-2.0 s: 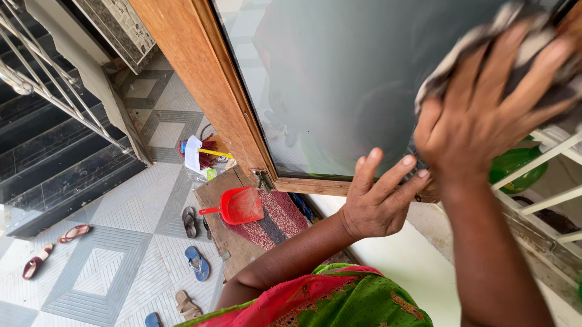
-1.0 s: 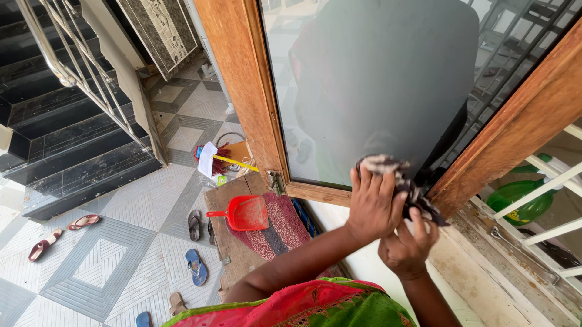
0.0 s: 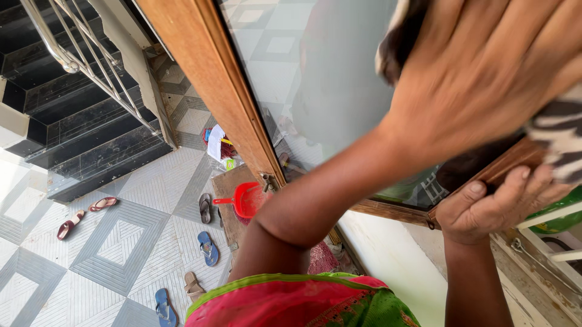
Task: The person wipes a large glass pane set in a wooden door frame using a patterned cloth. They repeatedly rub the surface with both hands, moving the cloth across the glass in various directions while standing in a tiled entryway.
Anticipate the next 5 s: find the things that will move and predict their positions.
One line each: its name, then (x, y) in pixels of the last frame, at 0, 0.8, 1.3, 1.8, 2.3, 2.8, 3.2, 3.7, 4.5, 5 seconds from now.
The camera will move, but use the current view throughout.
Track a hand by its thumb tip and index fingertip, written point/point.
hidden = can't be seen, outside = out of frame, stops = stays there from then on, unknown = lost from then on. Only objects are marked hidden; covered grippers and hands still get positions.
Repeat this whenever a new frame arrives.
brown and cream patterned cloth: (509, 82) (409, 221) (314, 204) (391, 217) (320, 206) (317, 192) (244, 89) (271, 155) (256, 120) (300, 64)
left hand: (558, 51)/outside (394, 210)/(425, 203) (314, 201)/(314, 182) (393, 229)/(416, 219) (322, 210)/(321, 192) (316, 196)/(304, 175) (251, 83)/(236, 67) (281, 147)/(258, 131) (268, 125)/(261, 101) (326, 77)/(305, 36)
right hand: (476, 186)/(527, 163) (482, 186)/(516, 163) (478, 185)/(511, 165) (476, 182)/(507, 160) (476, 186)/(508, 166) (471, 184)/(503, 162) (462, 181)/(492, 158) stops

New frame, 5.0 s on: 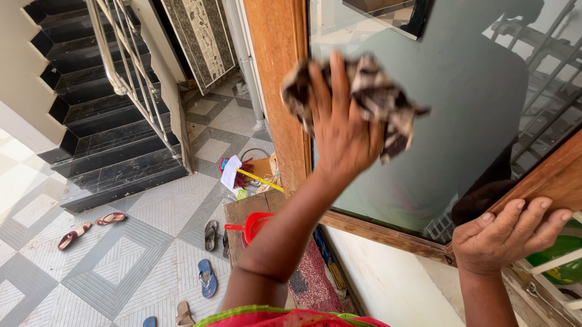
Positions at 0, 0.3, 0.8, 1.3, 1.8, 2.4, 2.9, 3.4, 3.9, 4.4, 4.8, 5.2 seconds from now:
brown and cream patterned cloth: (356, 100) (378, 53) (389, 210) (459, 46) (439, 216) outside (509, 191) (460, 227) (564, 144) outside (457, 245) (571, 156)
left hand: (378, 112)/(363, 79) (425, 69)/(405, 22) (410, 231)/(405, 199) (514, 74)/outside (453, 234)/(470, 210) outside (523, 212)/(539, 184) (460, 258)/(472, 226) (439, 207)/(458, 186) (436, 205)/(452, 185) (435, 208)/(452, 188) (434, 207)/(450, 189)
right hand: (489, 215)/(518, 197) (492, 218)/(522, 199) (492, 217)/(522, 197) (496, 217)/(528, 197) (489, 217)/(529, 199) (507, 214)/(540, 196) (490, 249)/(527, 243) (455, 262)/(484, 237) outside (567, 125)/outside (448, 245)/(490, 237) (534, 151)/outside

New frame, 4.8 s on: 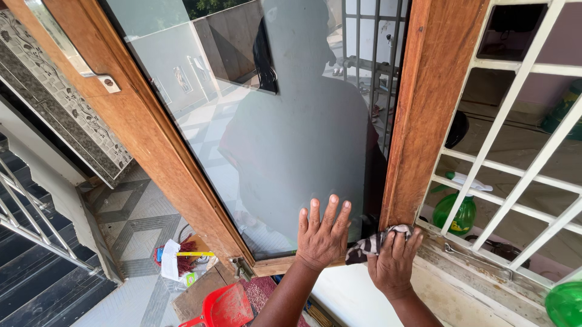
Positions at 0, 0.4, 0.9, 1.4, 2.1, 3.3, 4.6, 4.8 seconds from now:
brown and cream patterned cloth: (375, 245) (395, 157) (385, 145) (369, 230) (356, 102) (319, 75) (275, 79) (275, 133)
left hand: (346, 222)/(348, 203) (345, 223)/(346, 204) (339, 229)/(336, 212) (326, 242)/(315, 213) (311, 210)/(302, 191) (300, 213)/(298, 195) (303, 230)/(281, 216) (293, 236)/(261, 230)
right hand: (369, 249)/(392, 229) (375, 160)/(414, 126) (349, 161)/(380, 129) (340, 240)/(347, 220) (305, 140)/(319, 96) (310, 96)/(303, 51) (243, 124)/(241, 75) (237, 180)/(228, 139)

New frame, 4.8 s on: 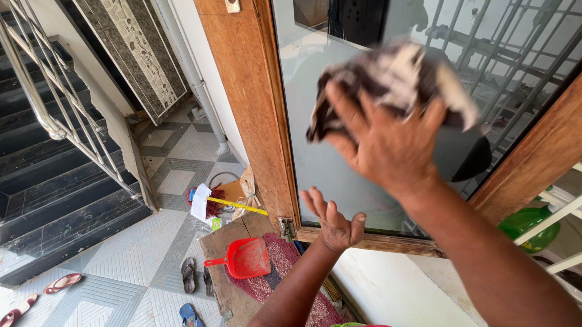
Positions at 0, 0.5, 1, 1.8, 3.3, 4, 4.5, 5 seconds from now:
brown and cream patterned cloth: (391, 91) (354, 202) (359, 226) (363, 69) (436, 42) (372, 223) (406, 153) (523, 45)
left hand: (361, 212)/(332, 198) (369, 231)/(350, 203) (377, 238)/(366, 223) (368, 50)/(318, 13) (446, 26)/(408, 0) (390, 232)/(377, 219) (421, 164)/(412, 141) (560, 53)/(545, 5)
right hand: (324, 138)/(335, 87) (323, 221)/(321, 200) (363, 264)/(362, 246) (382, 236)/(396, 217) (383, 238)/(397, 218) (383, 241)/(396, 218) (388, 237)/(395, 221) (391, 240)/(400, 223)

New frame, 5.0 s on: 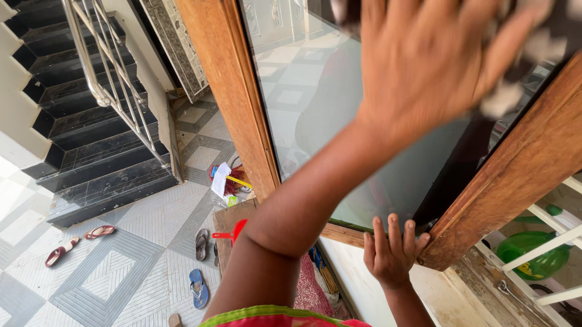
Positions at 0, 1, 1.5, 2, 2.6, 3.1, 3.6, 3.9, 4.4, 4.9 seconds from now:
brown and cream patterned cloth: (482, 36) (398, 242) (436, 82) (444, 158) (390, 248) (548, 90) (467, 215) (427, 254) (495, 155) (413, 57)
left hand: (521, 48)/outside (370, 253)/(381, 238) (360, 195)/(354, 171) (356, 192)/(357, 177) (354, 190)/(359, 169) (355, 193)/(357, 173) (358, 199)/(355, 180) (361, 199)/(358, 180) (363, 205)/(357, 186) (361, 208)/(356, 188)
right hand: (368, 236)/(378, 220) (373, 255)/(389, 226) (477, 82)/(482, 66) (406, 165)/(431, 138) (381, 245)/(381, 235) (570, 75)/(566, 80) (430, 214)/(460, 186) (414, 256)/(421, 237) (429, 170)/(456, 140) (424, 77)/(459, 19)

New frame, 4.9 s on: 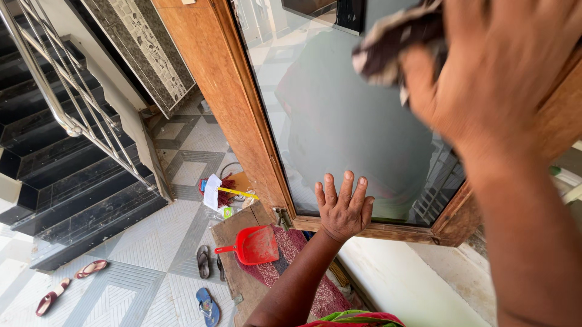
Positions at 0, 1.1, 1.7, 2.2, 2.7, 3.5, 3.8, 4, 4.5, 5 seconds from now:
brown and cream patterned cloth: (414, 41) (381, 226) (357, 201) (338, 74) (339, 135) (329, 233) (270, 192) (237, 118) (270, 165) (301, 210)
left hand: (369, 196)/(363, 177) (381, 258)/(360, 226) (360, 205)/(344, 181) (320, 66)/(298, 21) (353, 135)/(294, 88) (340, 234)/(323, 215) (283, 193)/(253, 183) (254, 97)/(218, 84) (292, 157)/(268, 141) (331, 204)/(307, 190)
right hand: (428, 59)/outside (363, 244)/(363, 227) (372, 253)/(372, 238) (386, 191)/(403, 164) (390, 201)/(409, 174) (391, 201)/(409, 175) (390, 199)/(408, 172) (388, 199)/(405, 172) stops

